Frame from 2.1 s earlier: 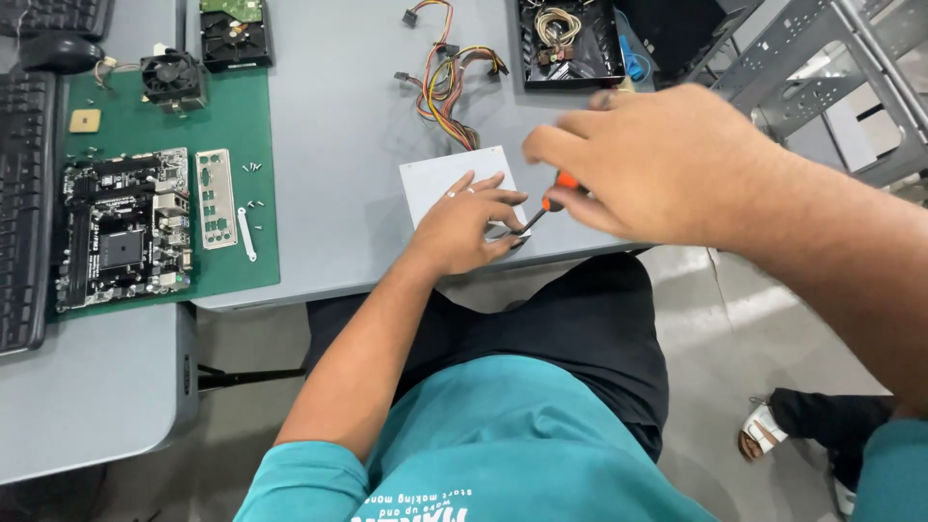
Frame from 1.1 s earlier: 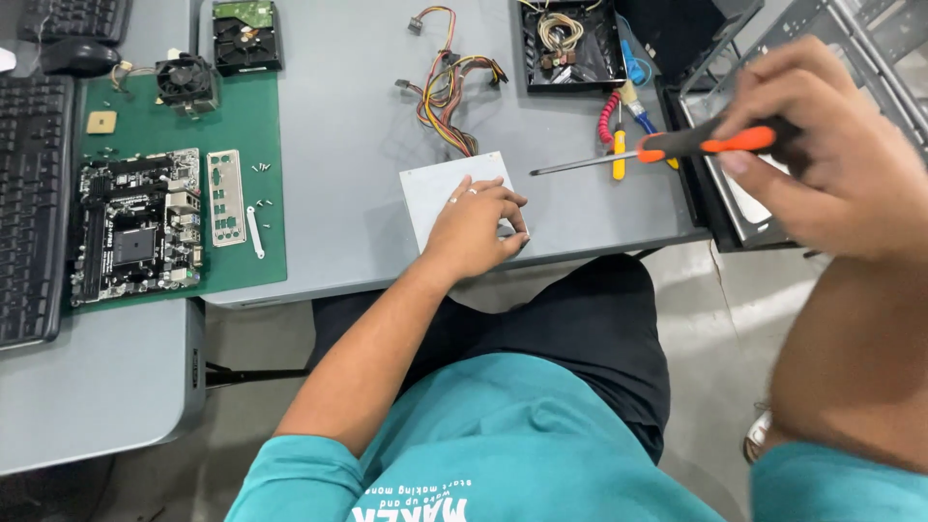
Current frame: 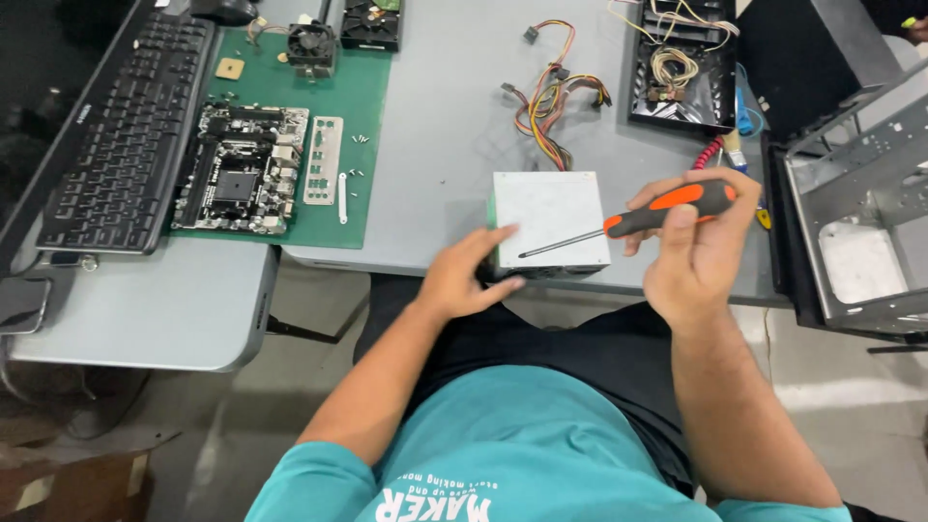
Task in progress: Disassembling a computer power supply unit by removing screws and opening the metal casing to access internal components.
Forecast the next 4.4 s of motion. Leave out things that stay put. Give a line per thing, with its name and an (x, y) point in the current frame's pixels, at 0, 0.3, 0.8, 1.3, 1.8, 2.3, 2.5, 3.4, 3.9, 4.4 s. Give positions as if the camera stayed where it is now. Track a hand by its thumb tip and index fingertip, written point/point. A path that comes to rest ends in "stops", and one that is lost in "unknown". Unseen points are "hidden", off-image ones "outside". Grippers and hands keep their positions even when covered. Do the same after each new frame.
orange and black screwdriver: (638, 220) (614, 219) (594, 224) (594, 226) (586, 221) (597, 217) (602, 212) (554, 219) (566, 231) (561, 223)
small silver screw: (505, 262) (505, 262) (505, 262) (505, 262) (505, 262) (505, 262) (505, 262) (515, 273) (518, 272) (523, 272)
left hand: (516, 284)/(513, 227) (533, 272)/(542, 250) (530, 271)/(542, 252) (528, 272)/(541, 255) stops
right hand: (688, 208)/(694, 185) (646, 204)/(663, 168) (610, 210)/(628, 173) (610, 206)/(627, 174) (601, 202)/(618, 174) (625, 189)/(640, 165) (635, 180)/(649, 159) (548, 201)/(580, 180) (599, 247)/(578, 194) (544, 235)/(559, 183)

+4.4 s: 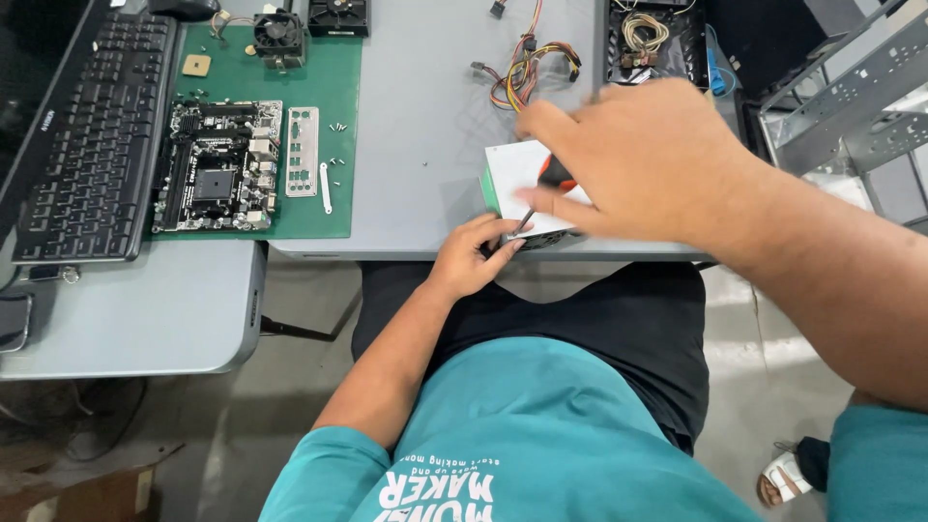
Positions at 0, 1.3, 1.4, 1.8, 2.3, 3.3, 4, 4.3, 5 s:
orange and black screwdriver: (548, 181) (547, 202) (548, 200) (546, 194) (545, 189) (547, 196) (549, 203) (549, 198) (557, 219)
left hand: (518, 243)/(527, 227) (517, 242)/(526, 225) (517, 243)/(525, 225) (518, 244)/(527, 227) (515, 243)/(527, 222) (515, 244)/(512, 236) (501, 234)/(517, 231) (504, 238)/(516, 236) (515, 241)/(516, 239)
right hand: (532, 194)/(542, 140) (568, 219)/(515, 153) (555, 213)/(528, 148) (537, 180)/(559, 133) (549, 174)/(532, 142) (555, 206)/(524, 143) (557, 217)/(525, 176) (550, 200)/(533, 156) (583, 222)/(594, 203)

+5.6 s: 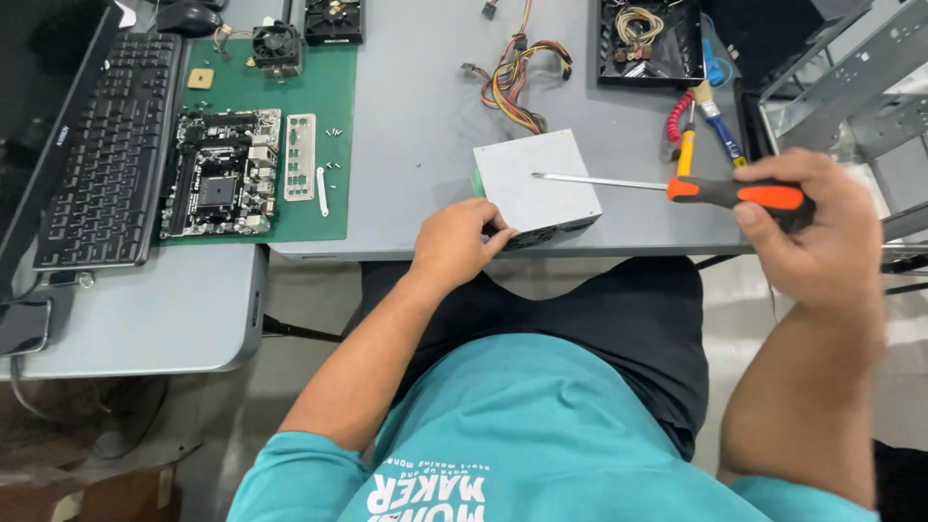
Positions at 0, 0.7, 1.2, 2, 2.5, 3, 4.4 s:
orange and black screwdriver: (689, 188) (706, 236) (717, 201) (705, 175) (618, 116) (540, 102) (508, 77)
small silver screw: (506, 229) hidden hidden hidden hidden (410, 165) (410, 165)
left hand: (510, 232)/(497, 239) (411, 160)/(409, 173) (436, 179)/(415, 164) (425, 163)/(423, 163) (489, 168)/(480, 143) (498, 171)/(490, 144) (497, 171)/(493, 146)
right hand: (740, 202)/(747, 175) (753, 238)/(745, 237) (773, 219)/(749, 220) (772, 185)/(733, 214) (668, 84)/(655, 101) (544, 60)/(568, 72) (511, 31)/(504, 17)

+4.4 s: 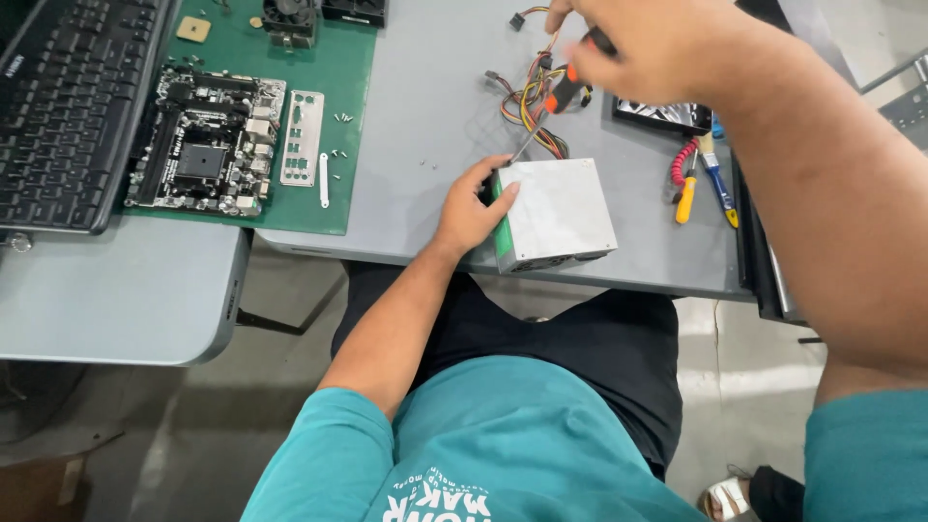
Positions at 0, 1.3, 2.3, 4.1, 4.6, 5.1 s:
orange and black screwdriver: (560, 96) (546, 103) (545, 112) (543, 97) (545, 107) (547, 103)
right hand: (575, 50)/(566, 34) (543, 88)/(548, 65) (536, 75)/(567, 60) (533, 76)/(598, 88) (530, 56)/(585, 63) (550, 104)/(543, 73)

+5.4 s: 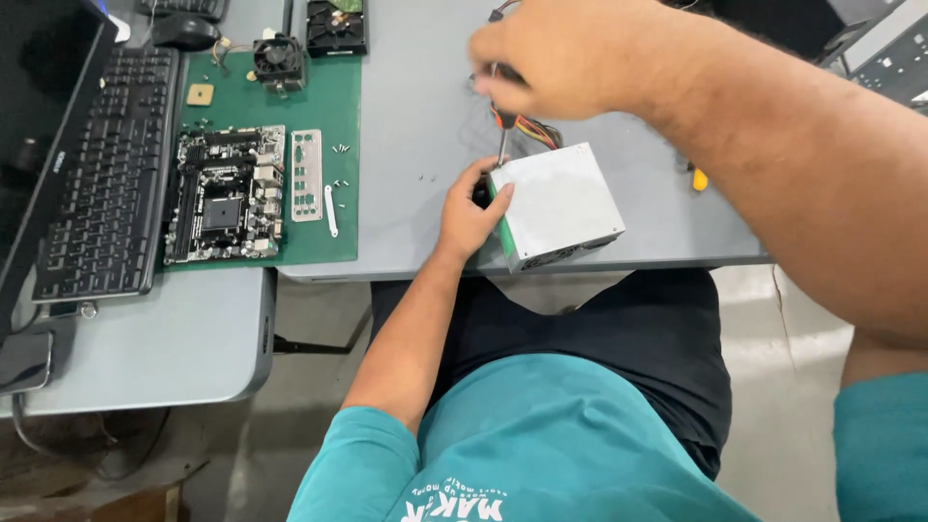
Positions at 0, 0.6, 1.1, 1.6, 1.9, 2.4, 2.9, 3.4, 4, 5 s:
orange and black screwdriver: (506, 116) (518, 107) (522, 102) (521, 108) (523, 109) (517, 117) (520, 109) (538, 116) (714, 188) (665, 107)
small silver screw: (499, 167) (499, 167) (499, 167) (499, 167) (499, 167) (499, 167) (499, 167) (504, 166) (424, 175) (418, 182)
left hand: (510, 186)/(504, 161) (509, 187)/(505, 161) (510, 187)/(504, 162) (511, 187)/(504, 161) (510, 187)/(505, 161) (509, 187)/(503, 161) (510, 187)/(503, 161) (500, 174)/(507, 165) (425, 176)/(422, 175) (555, 164)/(580, 146)
right hand: (489, 87)/(524, 72) (539, 107)/(498, 69) (520, 71)/(529, 31) (489, 73)/(540, 63) (488, 82)/(529, 59) (501, 113)/(496, 87) (547, 113)/(523, 82) (577, 105)/(552, 93) (754, 199)/(758, 192) (683, 79)/(704, 87)

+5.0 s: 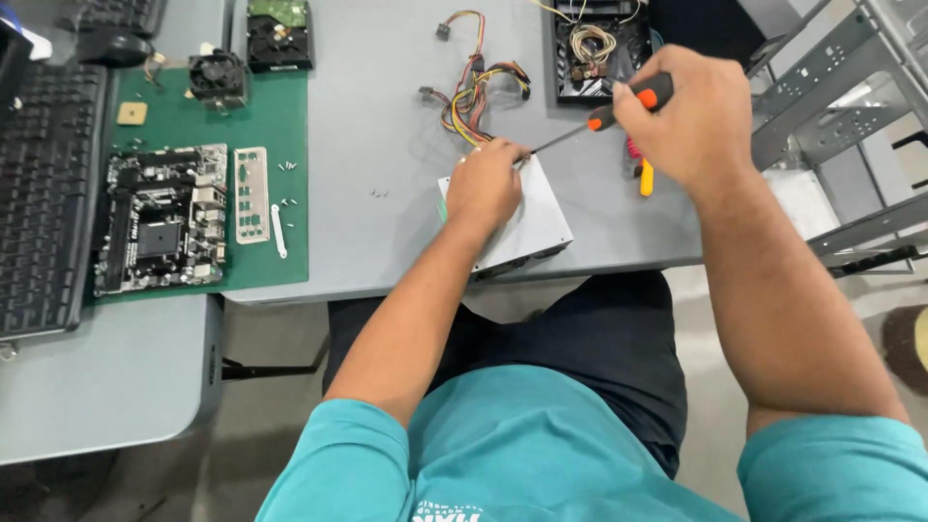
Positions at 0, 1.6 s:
orange and black screwdriver: (606, 116) (545, 95)
right hand: (621, 88)/(641, 96) (529, 68)/(561, 69)

